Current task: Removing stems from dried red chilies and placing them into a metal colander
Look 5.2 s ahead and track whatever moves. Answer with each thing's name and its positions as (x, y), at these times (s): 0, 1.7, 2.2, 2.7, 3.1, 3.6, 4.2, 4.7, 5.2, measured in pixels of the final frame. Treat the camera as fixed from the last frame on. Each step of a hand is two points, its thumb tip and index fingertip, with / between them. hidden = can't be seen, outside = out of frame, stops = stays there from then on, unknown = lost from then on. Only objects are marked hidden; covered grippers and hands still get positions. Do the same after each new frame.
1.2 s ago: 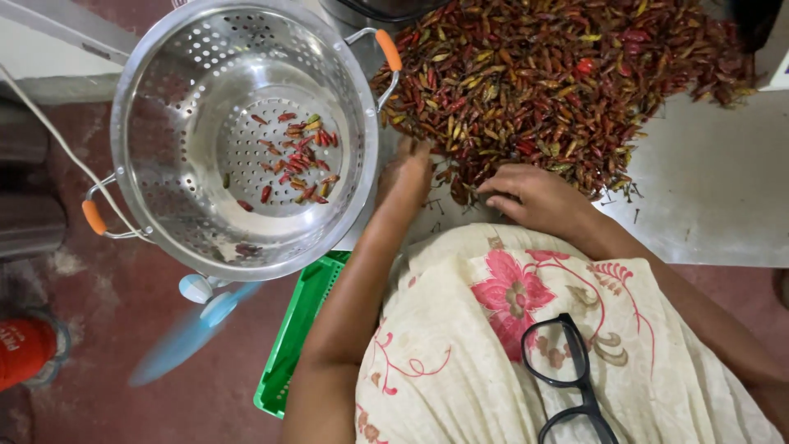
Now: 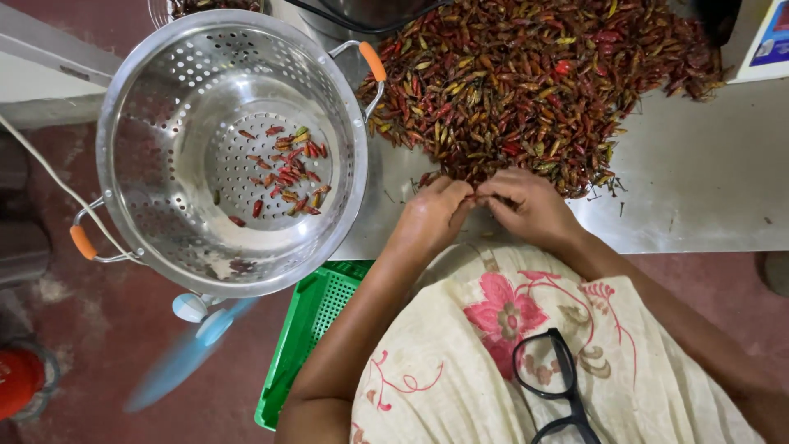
left hand: (473, 205)/(472, 193) (461, 176)/(468, 194) (477, 188)/(479, 197) (490, 167)/(492, 180) (473, 173)/(467, 186) (427, 198)/(420, 190) (429, 208)/(411, 190) (419, 191)/(411, 181) (466, 179)/(454, 167)
right hand: (487, 201)/(477, 199) outside unknown

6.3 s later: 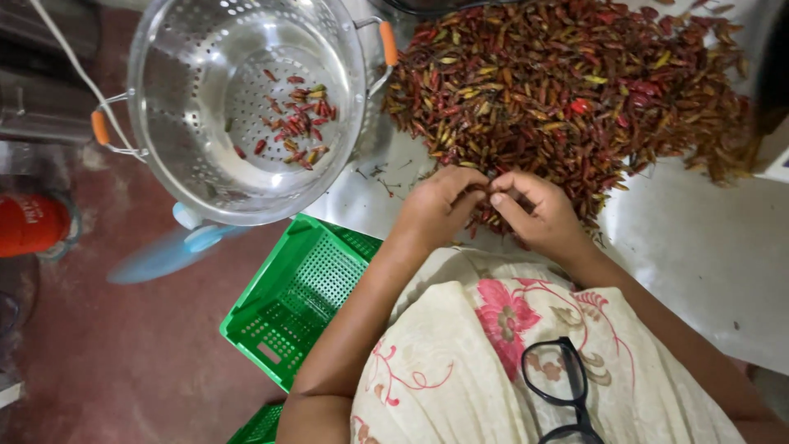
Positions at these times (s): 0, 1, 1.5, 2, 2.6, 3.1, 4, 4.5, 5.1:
small dried red chili: hidden hidden hidden hidden hidden (460, 218) (510, 193) hidden hidden
left hand: (487, 197)/(491, 181) (475, 178)/(486, 188) (459, 166)/(490, 183) (343, 126)/(346, 113) (480, 229)/(466, 219) (466, 227)/(465, 223) (506, 200)/(507, 190) (324, 135)/(323, 124) (503, 214)/(490, 185)
right hand: (491, 195)/(486, 191) (508, 199)/(495, 196) (487, 215)/(485, 186) (558, 213)/(548, 205) (626, 232)/(632, 222) (568, 217)/(562, 199) (515, 196)/(520, 198) (641, 208)/(641, 196) (569, 199)/(567, 191)

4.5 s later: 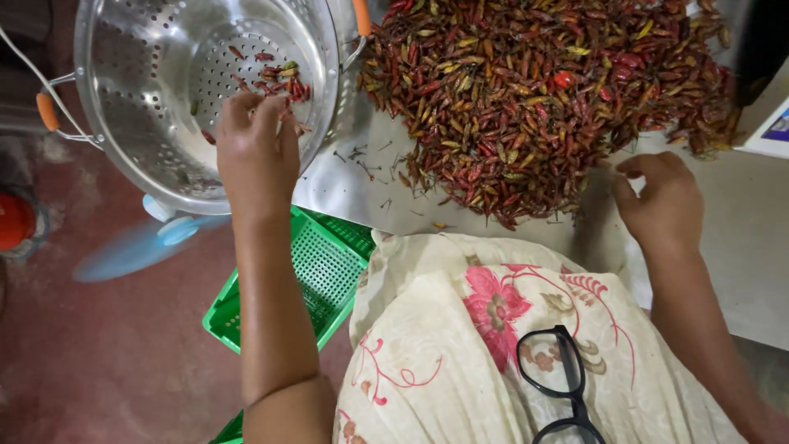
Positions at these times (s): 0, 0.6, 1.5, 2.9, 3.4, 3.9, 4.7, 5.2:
left hand: (289, 114)/(287, 101) (484, 194)/(470, 165) (483, 187)/(482, 179) (356, 113)/(361, 103) (419, 173)/(418, 172) (429, 175)/(423, 160) (441, 175)/(437, 160) (465, 182)/(465, 167)
right hand: (621, 183)/(621, 171) (549, 176)/(547, 168) (505, 180)/(498, 165) (581, 178)/(582, 173) (581, 194)/(580, 186) (527, 177)/(525, 173) (511, 178)/(504, 169) (485, 175)/(478, 158)

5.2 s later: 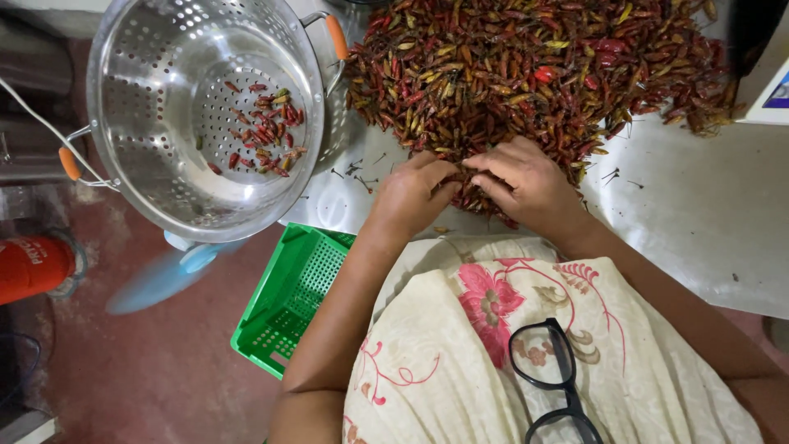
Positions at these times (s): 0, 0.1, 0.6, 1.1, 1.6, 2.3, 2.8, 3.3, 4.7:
small dried red chili: (460, 171) (463, 171) (472, 172) (481, 196) (488, 201) hidden hidden hidden hidden
left hand: (459, 185)/(458, 170) (462, 184)/(462, 169) (471, 179)/(467, 163) (477, 198)/(481, 189) (485, 200)/(496, 194) (290, 143)/(286, 127) (463, 202)/(457, 180) (465, 196)/(458, 188) (317, 143)/(314, 131)
right hand: (474, 177)/(466, 162) (475, 178)/(466, 162) (476, 171)/(476, 168) (485, 191)/(477, 202) (500, 195)/(483, 196) (618, 178)/(619, 161) (547, 172)/(539, 162) (506, 194)/(497, 186) (592, 160)/(595, 153)

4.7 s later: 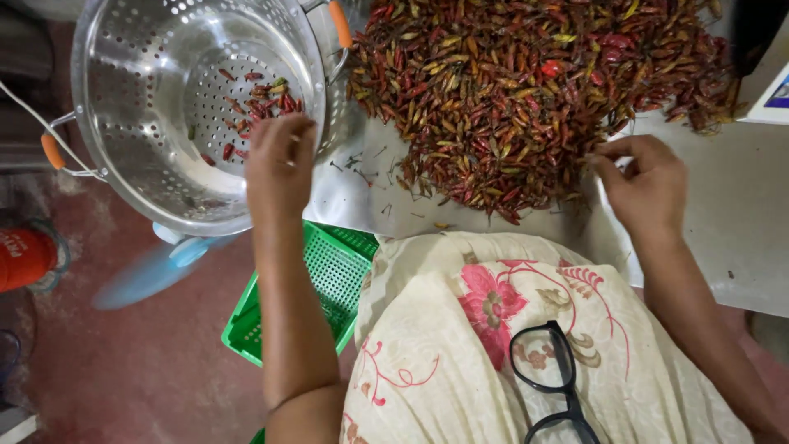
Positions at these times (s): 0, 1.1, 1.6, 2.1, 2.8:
handful of dried chilies: hidden (507, 148) (501, 143) (484, 152) (501, 176)
left hand: (316, 137)/(314, 124) (496, 157)/(498, 129) (462, 148)/(481, 115) (426, 109)/(491, 117) (446, 128)/(511, 154)
right hand: (593, 159)/(597, 152) (507, 170)/(514, 129) (529, 148)/(523, 120) (532, 148)/(534, 116) (508, 160)/(503, 151)

